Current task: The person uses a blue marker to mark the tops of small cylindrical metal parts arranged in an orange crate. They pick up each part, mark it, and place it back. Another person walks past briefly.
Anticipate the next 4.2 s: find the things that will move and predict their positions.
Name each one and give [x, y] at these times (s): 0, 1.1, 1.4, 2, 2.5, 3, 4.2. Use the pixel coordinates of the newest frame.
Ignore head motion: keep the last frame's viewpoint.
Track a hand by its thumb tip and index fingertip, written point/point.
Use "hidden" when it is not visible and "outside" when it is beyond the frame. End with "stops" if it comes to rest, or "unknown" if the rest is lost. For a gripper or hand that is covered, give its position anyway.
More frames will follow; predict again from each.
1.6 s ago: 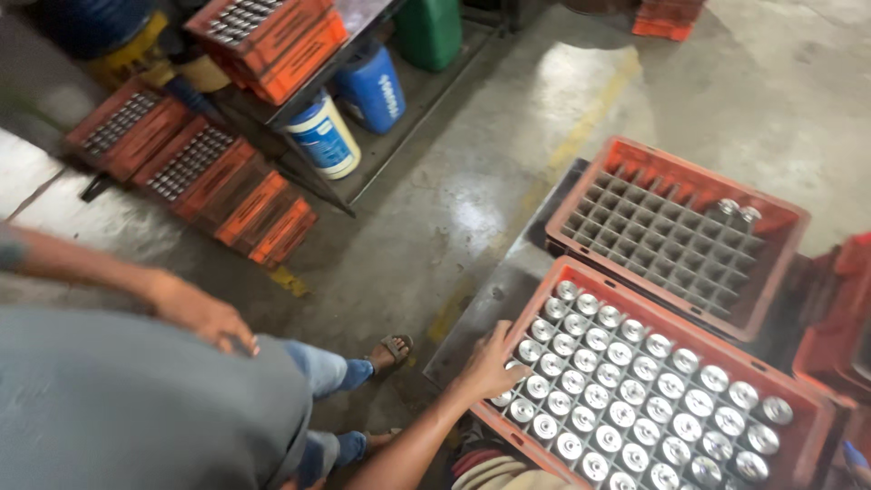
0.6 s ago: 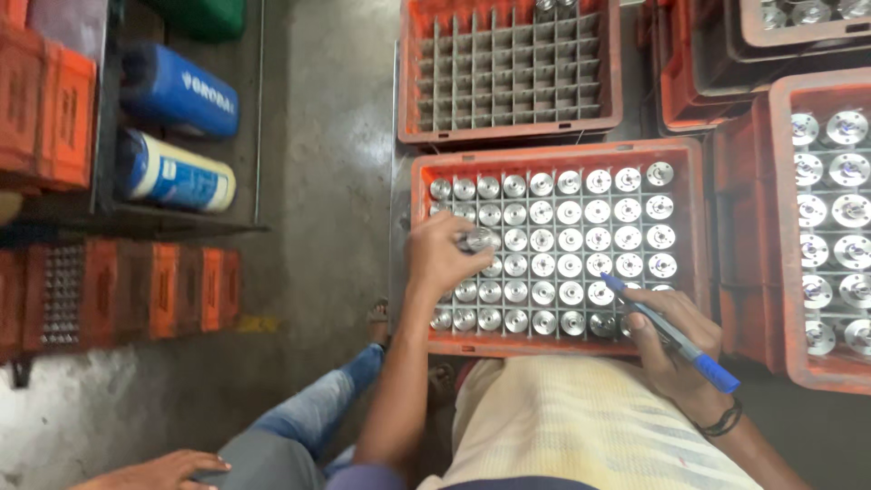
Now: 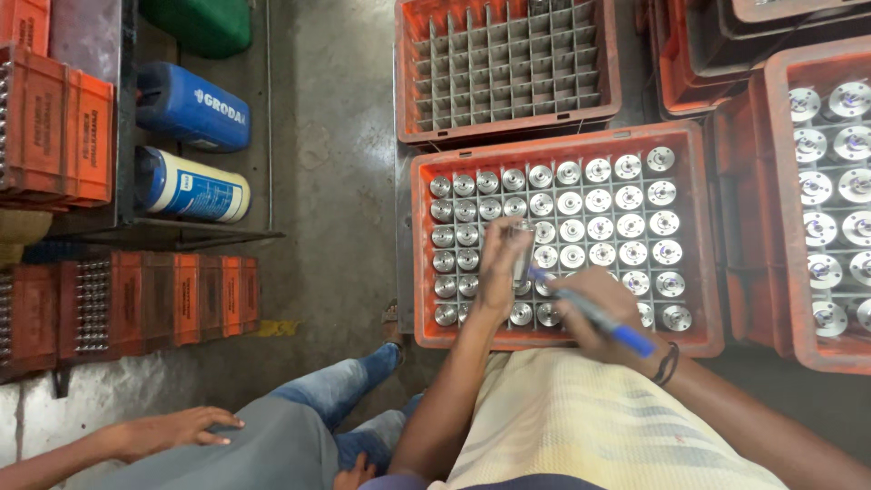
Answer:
blue marker: [592, 312] [629, 301] [626, 300] [594, 315] [608, 303] [607, 299] [559, 320]
silver metal cylinder: [521, 256] [490, 235] hidden hidden hidden hidden hidden
silver metal cylinder: hidden hidden [501, 231] [527, 252] [507, 236] [507, 236] hidden
left hand: [516, 236]/[521, 224] [514, 241]/[505, 225] [513, 236]/[493, 216] [512, 221]/[541, 225] [519, 244]/[508, 224] [523, 253]/[509, 226] [511, 228]/[508, 217]
right hand: [558, 309]/[549, 293] [597, 287]/[594, 270] [594, 287]/[592, 268] [562, 300]/[557, 284] [572, 290]/[569, 273] [576, 285]/[571, 268] [538, 304]/[533, 286]

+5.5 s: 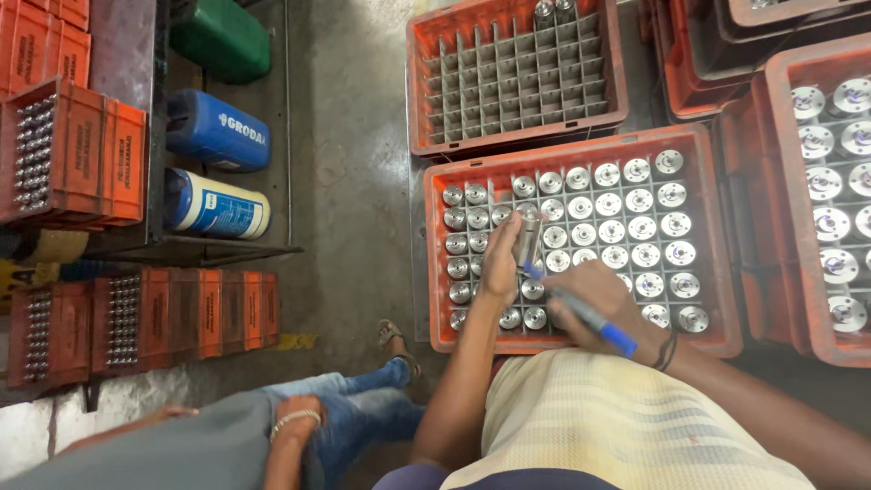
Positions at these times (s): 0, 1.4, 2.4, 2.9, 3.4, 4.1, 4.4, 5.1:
blue marker: [580, 309] [654, 269] [669, 300] [626, 308] [627, 315] [649, 302] [656, 299] [630, 308]
silver metal cylinder: [527, 241] [497, 190] stops
silver metal cylinder: hidden hidden [529, 227] [551, 258] [557, 251] hidden hidden hidden
silver metal cylinder: [499, 214] [499, 214] [499, 214] [499, 214] [499, 214] [504, 211] [506, 209] [557, 237]
left hand: [513, 215]/[542, 217] [544, 234]/[525, 226] [521, 219]/[536, 208] [547, 230]/[568, 229] [560, 229]/[565, 223] [567, 226]/[534, 199] [563, 219]/[537, 205] [547, 206]/[566, 208]
right hand: [554, 298]/[545, 279] [621, 256]/[616, 237] [635, 283]/[631, 264] [591, 302]/[586, 284] [595, 308]/[590, 290] [619, 289]/[616, 268] [622, 285]/[618, 268] [594, 291]/[590, 273]

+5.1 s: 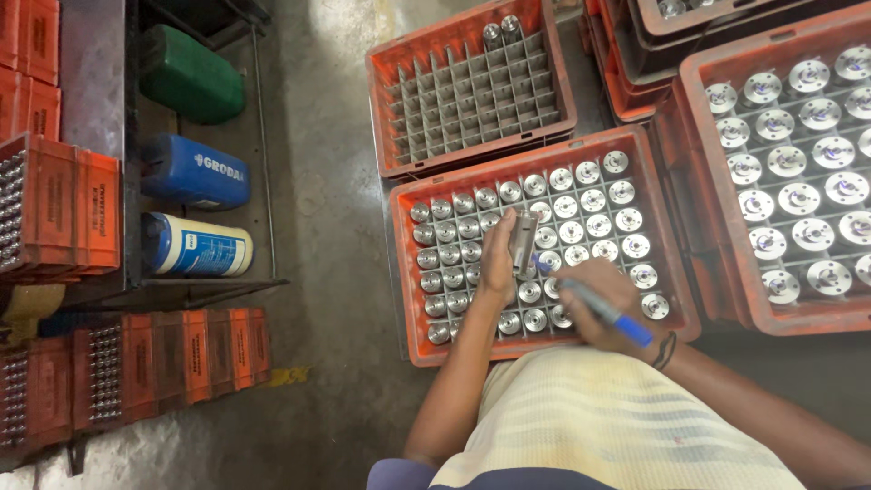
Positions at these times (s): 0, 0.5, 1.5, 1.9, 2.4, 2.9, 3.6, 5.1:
blue marker: [595, 302] [600, 289] [625, 285] [615, 300] [584, 317] [606, 305] [608, 303] [582, 304]
silver metal cylinder: [524, 242] [505, 218] [469, 232] stops
silver metal cylinder: hidden hidden [495, 267] [508, 252] [518, 259] [520, 280] hidden hidden
left hand: [511, 214]/[530, 214] [519, 225]/[506, 210] [524, 258]/[505, 253] [512, 247]/[512, 233] [521, 240]/[522, 230] [531, 295]/[510, 260] [491, 273]/[475, 252] [495, 293]/[463, 266]
right hand: [560, 289]/[554, 273] [569, 284]/[564, 265] [593, 273]/[587, 257] [579, 292]/[574, 276] [557, 312]/[549, 295] [576, 294]/[571, 277] [573, 294]/[568, 276] [554, 297]/[546, 282]

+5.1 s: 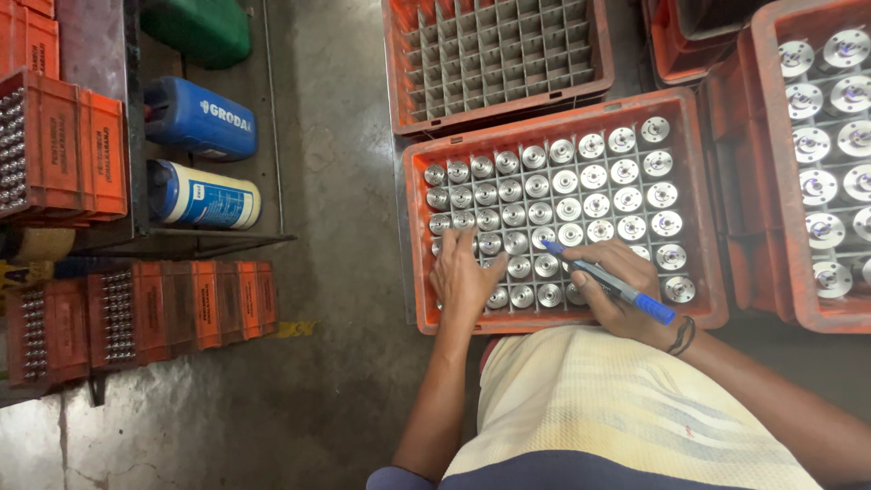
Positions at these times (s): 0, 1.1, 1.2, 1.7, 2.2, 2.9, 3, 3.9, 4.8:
blue marker: [608, 280] [576, 295] [572, 301] [603, 280] [584, 297] [565, 308] [569, 307] [550, 323] [573, 291]
silver metal cylinder: hidden hidden hidden hidden [444, 244] [495, 251] [481, 255] hidden hidden
silver metal cylinder: hidden hidden hidden hidden hidden hidden hidden [471, 253] [441, 259]
left hand: [510, 262]/[477, 232] [497, 228]/[507, 218] [494, 226]/[504, 226] [474, 263]/[450, 238] [428, 241]/[443, 223] [481, 235]/[496, 226] [472, 235]/[485, 226] [455, 233]/[476, 227] [446, 267]/[434, 249]
right hand: [577, 271]/[570, 253] [547, 292]/[536, 277] [549, 290]/[539, 275] [568, 270]/[562, 253] [552, 290]/[542, 273] [537, 305]/[527, 288] [539, 302]/[529, 284] [524, 309]/[515, 297] [544, 286]/[535, 267]

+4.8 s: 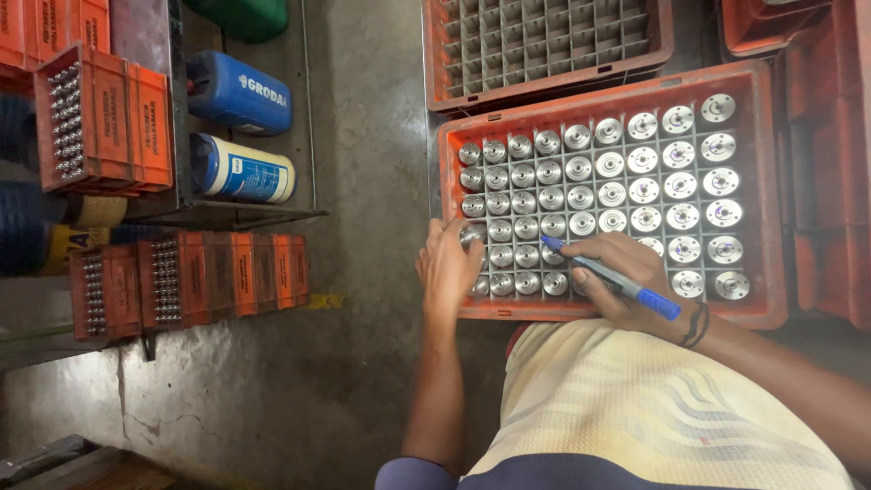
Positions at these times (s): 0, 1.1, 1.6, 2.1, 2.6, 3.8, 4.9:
blue marker: [611, 276] [597, 299] [614, 277] [624, 272] [595, 300] [622, 272] [607, 281]
silver metal cylinder: hidden [524, 230] [472, 210] hidden hidden hidden hidden
silver metal cylinder: hidden hidden hidden [480, 201] [493, 212] hidden hidden
silver metal cylinder: [497, 178] [497, 178] [497, 178] [497, 178] [497, 178] [497, 178] [540, 216]
left hand: [476, 246]/[464, 227] [524, 211]/[522, 197] [483, 217]/[470, 199] [496, 209]/[480, 188] [472, 195]/[495, 184] [492, 236]/[487, 192] [520, 196]/[549, 189]
right hand: [579, 270]/[571, 249] [568, 286]/[558, 269] [582, 268]/[575, 249] [591, 266]/[585, 245] [571, 285]/[561, 268] [589, 265]/[583, 244] [572, 280]/[562, 261]

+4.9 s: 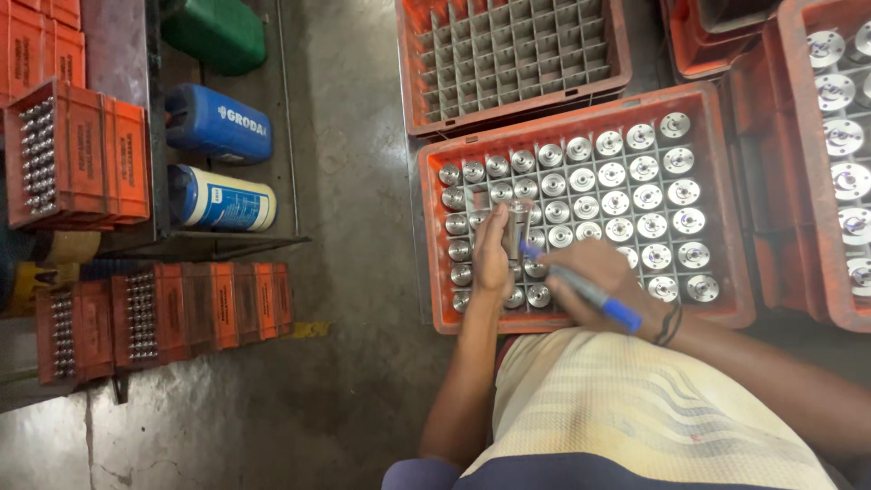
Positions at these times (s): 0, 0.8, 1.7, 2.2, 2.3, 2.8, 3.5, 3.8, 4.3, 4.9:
blue marker: [581, 286] [597, 277] [615, 267] [597, 278] [582, 298] [598, 272] [573, 287] [593, 282] [593, 272] [608, 268]
silver metal cylinder: [517, 230] [469, 193] [478, 195] stops
silver metal cylinder: [474, 171] [474, 171] [442, 175] [518, 233] [518, 236] [467, 176] [475, 168] stops
silver metal cylinder: [450, 174] [450, 174] [450, 174] [450, 174] [450, 174] [469, 193] [498, 221] [515, 231] [463, 186] [453, 170]
left hand: [497, 212]/[523, 204] [480, 201]/[466, 181] [427, 184]/[436, 153] [503, 208]/[526, 205] [517, 214]/[519, 203] [479, 193]/[459, 167] [469, 189]/[499, 188] [494, 198]/[529, 200] [470, 181]/[457, 181] [452, 200]/[434, 177]
right hand: [549, 287]/[539, 270] [567, 271]/[561, 253] [577, 263]/[571, 245] [559, 280]/[550, 262] [557, 285]/[549, 270] [568, 265]/[562, 247] [548, 276]/[543, 260] [556, 275]/[548, 258] [558, 269]/[550, 253] [571, 262]/[565, 244]

